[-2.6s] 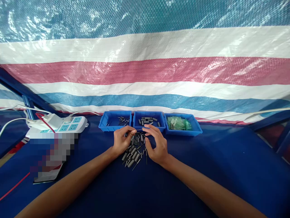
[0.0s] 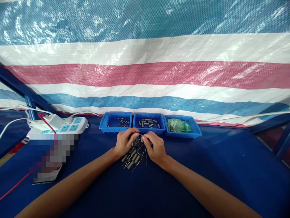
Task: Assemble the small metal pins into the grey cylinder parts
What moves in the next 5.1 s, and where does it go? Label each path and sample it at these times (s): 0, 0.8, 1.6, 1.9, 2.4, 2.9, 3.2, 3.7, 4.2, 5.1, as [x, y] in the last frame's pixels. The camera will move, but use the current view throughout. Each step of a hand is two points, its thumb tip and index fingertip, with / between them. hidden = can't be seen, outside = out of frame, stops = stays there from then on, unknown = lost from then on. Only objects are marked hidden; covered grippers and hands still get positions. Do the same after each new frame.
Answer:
grey hollow cylinder part: hidden hidden hidden hidden hidden [145, 141] [148, 130] [146, 136] [140, 131] [141, 131]
left hand: [138, 133]/[138, 132] [121, 110]/[126, 110] [126, 116]/[127, 112] [132, 126]/[135, 124] [131, 129]/[134, 127] [132, 130]/[135, 127] [132, 129]/[135, 127] [132, 130]/[135, 128] [136, 133]/[138, 131] [138, 133]/[139, 130]
right hand: [144, 138]/[142, 140] [143, 139]/[147, 148] [141, 141]/[143, 148] [136, 160]/[137, 158] [134, 166]/[137, 156] [143, 143]/[144, 144] [152, 130]/[146, 133] [146, 131]/[141, 134] [145, 133]/[141, 131] [147, 136]/[146, 130]

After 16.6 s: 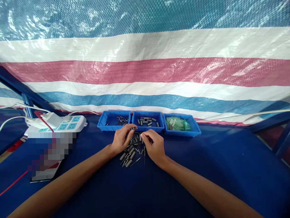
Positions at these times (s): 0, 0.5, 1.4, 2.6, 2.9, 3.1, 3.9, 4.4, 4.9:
grey hollow cylinder part: [134, 128] [136, 131] [139, 133] [138, 134] [138, 134] [137, 129] [136, 132] stops
left hand: [133, 131]/[137, 127] [132, 131]/[138, 129] [139, 137]/[140, 131] [139, 137]/[139, 134] [138, 136]/[141, 131] [135, 132]/[139, 127] [134, 133]/[139, 132] [138, 136]/[135, 133] [139, 137]/[136, 133]
right hand: [143, 134]/[141, 138] [144, 134]/[141, 135] [144, 133]/[140, 138] [141, 135]/[142, 141] stops

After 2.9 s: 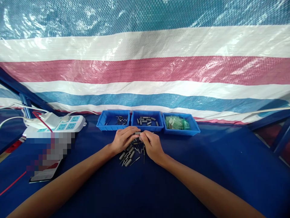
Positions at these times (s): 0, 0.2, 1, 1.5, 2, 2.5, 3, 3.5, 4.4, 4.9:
left hand: [137, 135]/[140, 130] [134, 131]/[139, 126] [133, 132]/[138, 131] [137, 135]/[134, 133] [138, 136]/[136, 132] [137, 134]/[138, 131] [132, 133]/[137, 128] [139, 136]/[140, 130] [136, 134]/[138, 130] [134, 133]/[140, 128]
right hand: [142, 133]/[143, 142] [143, 132]/[145, 142] [144, 132]/[143, 141] [144, 132]/[143, 141] [143, 132]/[143, 142] [143, 132]/[143, 142] [140, 136]/[137, 133] [142, 133]/[139, 134] [144, 131]/[141, 138] [142, 133]/[139, 131]

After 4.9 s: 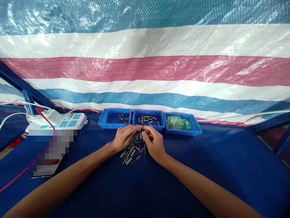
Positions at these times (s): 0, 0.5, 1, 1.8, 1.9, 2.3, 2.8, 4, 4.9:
grey hollow cylinder part: [140, 130] [139, 134] [148, 124] hidden hidden hidden hidden hidden hidden
left hand: [135, 132]/[141, 127] [135, 132]/[137, 129] [134, 130]/[136, 128] [134, 130]/[136, 128] [133, 130]/[135, 128] [130, 128]/[132, 125] [130, 127]/[129, 122] stops
right hand: [143, 132]/[141, 131] [140, 136]/[140, 142] [149, 127]/[146, 133] [148, 128]/[146, 136] [147, 130]/[145, 137] [143, 135]/[141, 135] [139, 140]/[137, 137] [138, 140]/[136, 143] [137, 142]/[133, 142]

